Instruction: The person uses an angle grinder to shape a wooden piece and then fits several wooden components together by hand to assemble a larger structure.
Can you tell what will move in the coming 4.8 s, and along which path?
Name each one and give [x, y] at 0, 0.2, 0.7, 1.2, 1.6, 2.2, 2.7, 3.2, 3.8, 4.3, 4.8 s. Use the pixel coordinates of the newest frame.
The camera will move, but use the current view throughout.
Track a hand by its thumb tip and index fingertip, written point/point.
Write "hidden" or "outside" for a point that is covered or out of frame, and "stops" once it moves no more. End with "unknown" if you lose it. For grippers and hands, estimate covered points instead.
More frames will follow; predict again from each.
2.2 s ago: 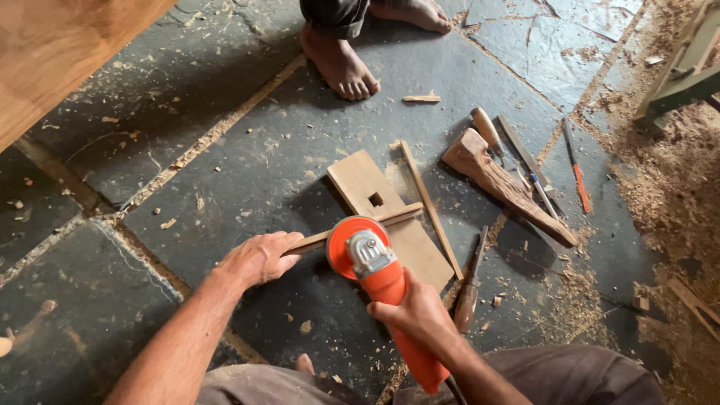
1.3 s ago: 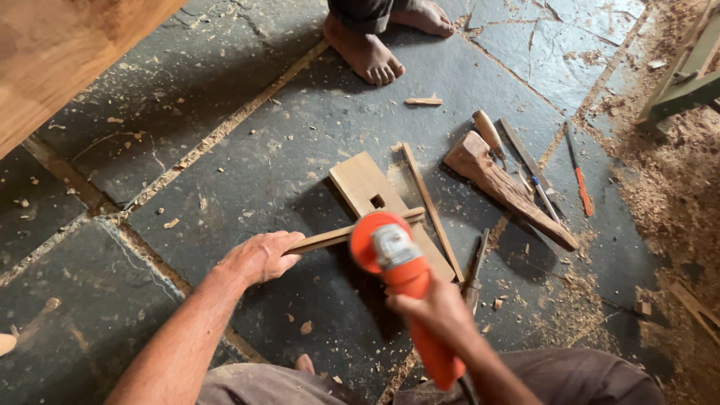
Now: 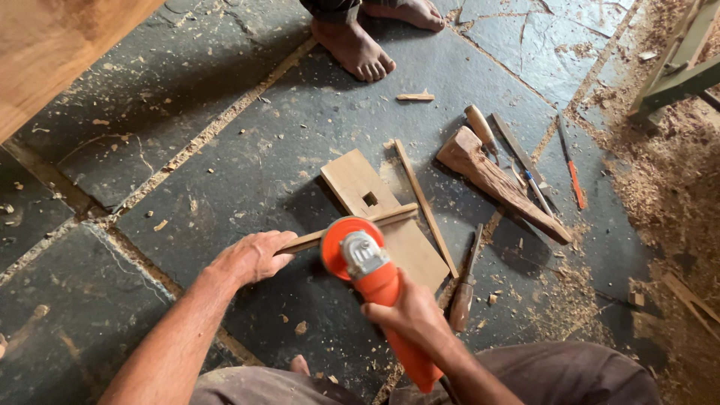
orange angle grinder: [380, 290] [416, 278] [439, 269] [401, 279] [468, 262] [390, 287] [469, 269] [416, 284] [381, 279] [378, 279] [410, 271]
grooved wooden stick: [341, 230] [342, 229] [342, 227] [342, 228] [344, 227] [341, 228] [351, 217] [371, 208] stops
left hand: [290, 257]/[292, 240] [288, 256]/[293, 236] [291, 255]/[293, 233] [289, 255]/[291, 240] [289, 255]/[291, 239] [291, 256]/[293, 240] [305, 249]/[298, 228] [314, 239]/[308, 220] [315, 243]/[317, 226] stops
right hand: [371, 311]/[387, 273] [408, 295]/[427, 265] [426, 286]/[437, 261] [390, 298]/[408, 274] [453, 268]/[465, 252] [377, 308]/[397, 274] [455, 275]/[466, 262] [399, 297]/[418, 274] [366, 300]/[388, 266] [361, 298]/[385, 265] [397, 288]/[414, 268]

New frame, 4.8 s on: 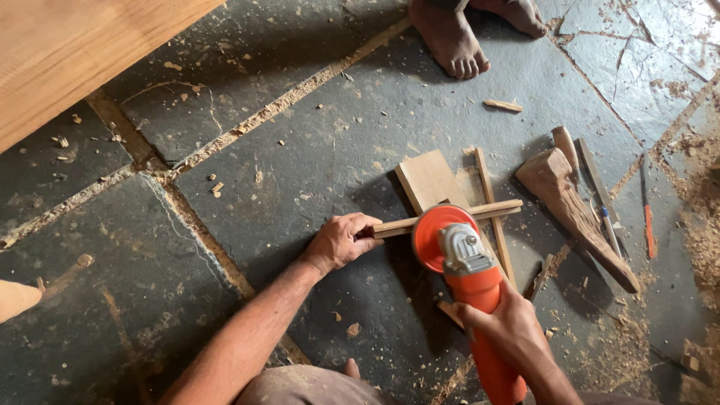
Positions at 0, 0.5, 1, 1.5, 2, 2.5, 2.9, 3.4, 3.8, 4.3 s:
orange angle grinder: [475, 290] [437, 294] [465, 296] [464, 298] [436, 301] [493, 291] [459, 298] [431, 298] [468, 293] [493, 295]
right hand: [462, 306]/[476, 287] [422, 315]/[442, 280] [447, 311]/[468, 287] [449, 318]/[468, 297] [425, 320]/[442, 289] [476, 301]/[491, 282] [443, 321]/[461, 294] [422, 322]/[435, 287] [458, 311]/[473, 288] [481, 310]/[495, 290]

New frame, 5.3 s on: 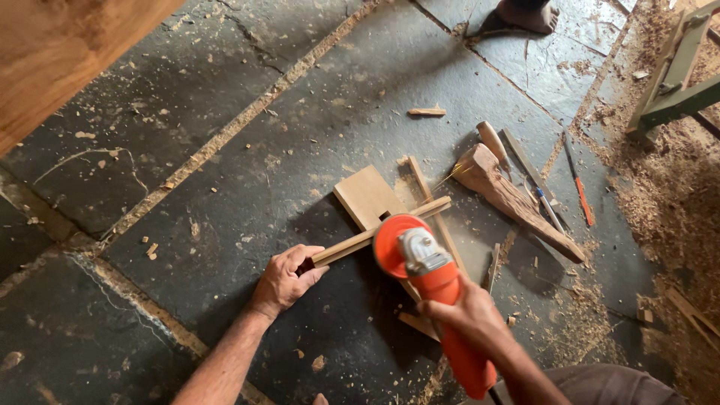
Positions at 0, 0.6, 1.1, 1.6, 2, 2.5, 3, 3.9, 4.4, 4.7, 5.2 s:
orange angle grinder: [436, 292] [423, 300] [439, 292] [497, 265] [428, 295] [492, 264] [468, 285] [395, 307] [409, 304] [391, 311] [440, 290]
grooved wooden stick: [380, 232] [374, 236] [373, 237] [371, 236] [368, 238] [368, 240] [381, 230] [391, 226] stops
left hand: [325, 268]/[321, 249] [321, 272]/[316, 255] [318, 274]/[314, 256] [317, 275]/[311, 257] [314, 275]/[310, 260] [314, 278]/[310, 261] [328, 272]/[324, 251] [330, 268]/[332, 247] stops
right hand: [425, 306]/[441, 278] [413, 325]/[421, 294] [428, 306]/[441, 278] [487, 273]/[493, 259] [419, 317]/[430, 287] [478, 269]/[486, 254] [454, 298]/[465, 280] [386, 333]/[403, 294] [395, 326]/[414, 299] [383, 337]/[397, 307] [430, 305]/[446, 285]

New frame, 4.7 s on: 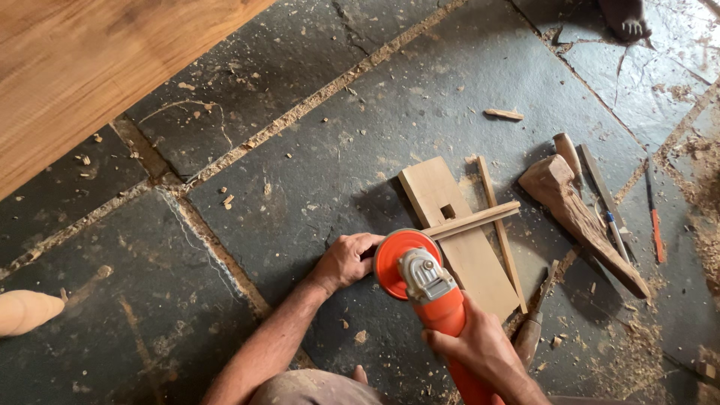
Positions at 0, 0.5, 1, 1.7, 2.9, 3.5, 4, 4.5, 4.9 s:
orange angle grinder: [439, 311] [490, 301] [443, 311] [504, 298] [528, 290] [533, 276] [508, 289] [564, 274] outside
grooved wooden stick: [449, 228] [448, 225] [458, 222] [457, 225] [476, 221] [488, 220] [492, 218] [506, 219] outside
left hand: [386, 256]/[388, 237] [386, 260]/[387, 239] [380, 258]/[386, 236] [384, 260]/[385, 239] [374, 263]/[374, 243] [373, 265]/[373, 246] [373, 264]/[372, 246] [369, 264]/[368, 245] [355, 270]/[345, 233]
right hand: [428, 334]/[444, 308] [479, 313]/[496, 296] [432, 338]/[448, 299] [488, 311]/[504, 291] [512, 301]/[523, 283] [520, 281]/[530, 271] [497, 303]/[512, 276] [550, 276]/[556, 268] outside/[688, 388]

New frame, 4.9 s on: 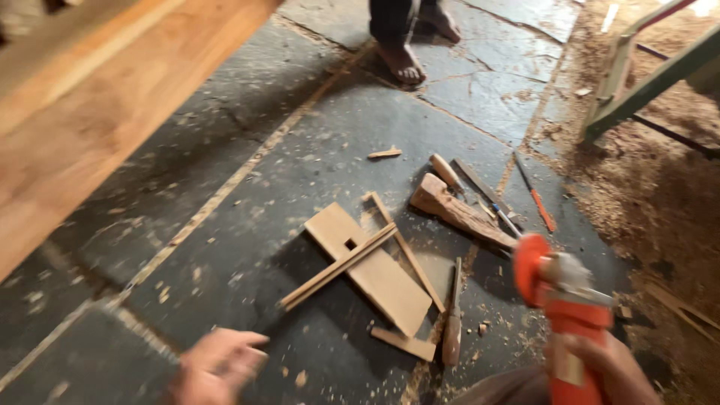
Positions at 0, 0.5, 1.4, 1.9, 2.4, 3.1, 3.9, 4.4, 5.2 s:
orange angle grinder: [574, 321] outside [667, 350] hidden hidden [605, 353] [594, 350] [627, 343] [627, 343]
grooved wooden stick: [339, 267] [339, 267] [339, 267] [339, 267] [339, 267] [339, 267] [339, 267] [339, 267] [317, 283]
wooden block with square hole: [368, 269] [368, 269] [368, 269] [368, 269] [368, 269] [368, 269] [368, 269] [368, 269] [346, 277]
left hand: [245, 340]/[225, 307] outside/[439, 362] outside/[617, 393] unknown
right hand: [562, 330]/[541, 317] [621, 376]/[578, 356] [627, 358]/[619, 351] [631, 157]/[621, 159] [629, 138]/[615, 142] [580, 348]/[583, 354] [580, 362]/[608, 379] [402, 306]/[408, 274] [368, 334]/[399, 278]

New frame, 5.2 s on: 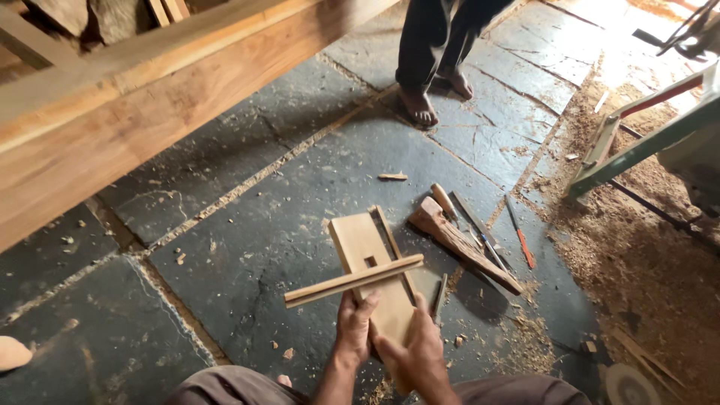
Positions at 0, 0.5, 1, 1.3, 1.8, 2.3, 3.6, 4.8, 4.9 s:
grooved wooden stick: [353, 280] [447, 317] [540, 298] [529, 302] [506, 313] [526, 312] [575, 322] [457, 323] [452, 322]
wooden block with square hole: [377, 288] [411, 327] [402, 324] [390, 329] [354, 333] [356, 335] [369, 338] [397, 346] [397, 346]
left hand: [380, 297]/[369, 275] [406, 331]/[401, 312] [394, 316]/[396, 293] [375, 306]/[396, 301] [345, 325]/[381, 324] [351, 326]/[389, 308] [368, 331]/[387, 347] [385, 318]/[406, 330] [384, 320]/[407, 328]
right hand: [386, 335]/[422, 296] [479, 295]/[472, 296] [567, 308]/[556, 306] [556, 308]/[546, 306] [526, 311]/[513, 311] [535, 319]/[521, 305] [523, 335]/[511, 318] [474, 324]/[460, 304] [471, 323]/[456, 304]

